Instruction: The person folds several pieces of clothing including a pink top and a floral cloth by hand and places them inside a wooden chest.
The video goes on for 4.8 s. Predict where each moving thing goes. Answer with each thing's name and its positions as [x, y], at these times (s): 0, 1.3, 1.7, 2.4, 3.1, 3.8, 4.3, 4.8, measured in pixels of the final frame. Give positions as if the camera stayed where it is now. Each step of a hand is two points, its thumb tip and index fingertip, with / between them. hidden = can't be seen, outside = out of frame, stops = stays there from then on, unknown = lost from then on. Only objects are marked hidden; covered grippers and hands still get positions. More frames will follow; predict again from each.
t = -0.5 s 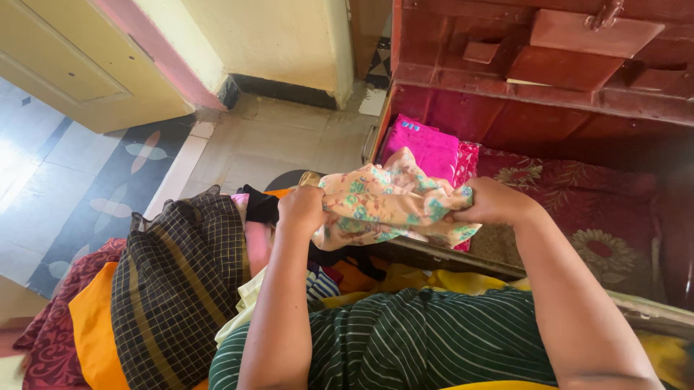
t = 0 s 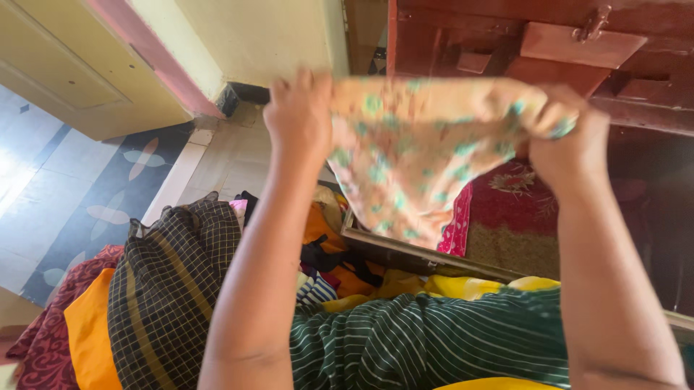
peach floral cloth with teal trim: [418, 146] [410, 74] [329, 276] [367, 216] [314, 212] [246, 238] [247, 259] [340, 296]
right hand: [525, 118]/[526, 93] [556, 73]/[552, 63] [466, 370]/[428, 343] [396, 222]/[392, 203] [364, 231]/[361, 216] [374, 230]/[367, 216] [382, 223]/[381, 222] [384, 236]/[366, 214]

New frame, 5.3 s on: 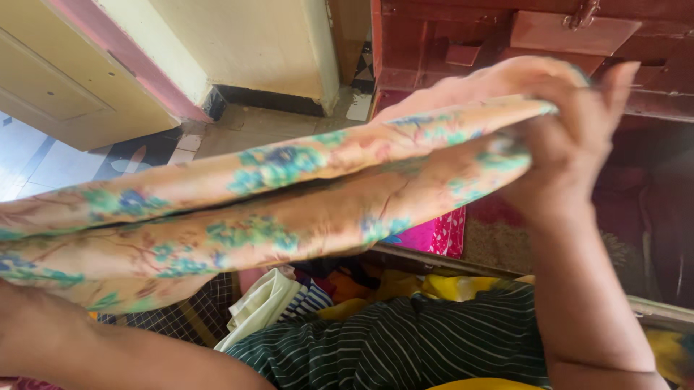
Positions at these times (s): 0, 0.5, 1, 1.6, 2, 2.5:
peach floral cloth with teal trim: [298, 200] [346, 225] [323, 136] [304, 228] [294, 235] [296, 241]
left hand: [9, 268]/[25, 268] [73, 239]/[60, 239] [85, 200]/[72, 199] [183, 272]/[180, 267] [163, 287]/[149, 280] [373, 221]/[352, 190]
right hand: [485, 129]/[509, 118] [586, 131]/[601, 113] [524, 116]/[535, 101] [419, 252]/[399, 243] [419, 263]/[376, 231] [418, 258]/[391, 242]

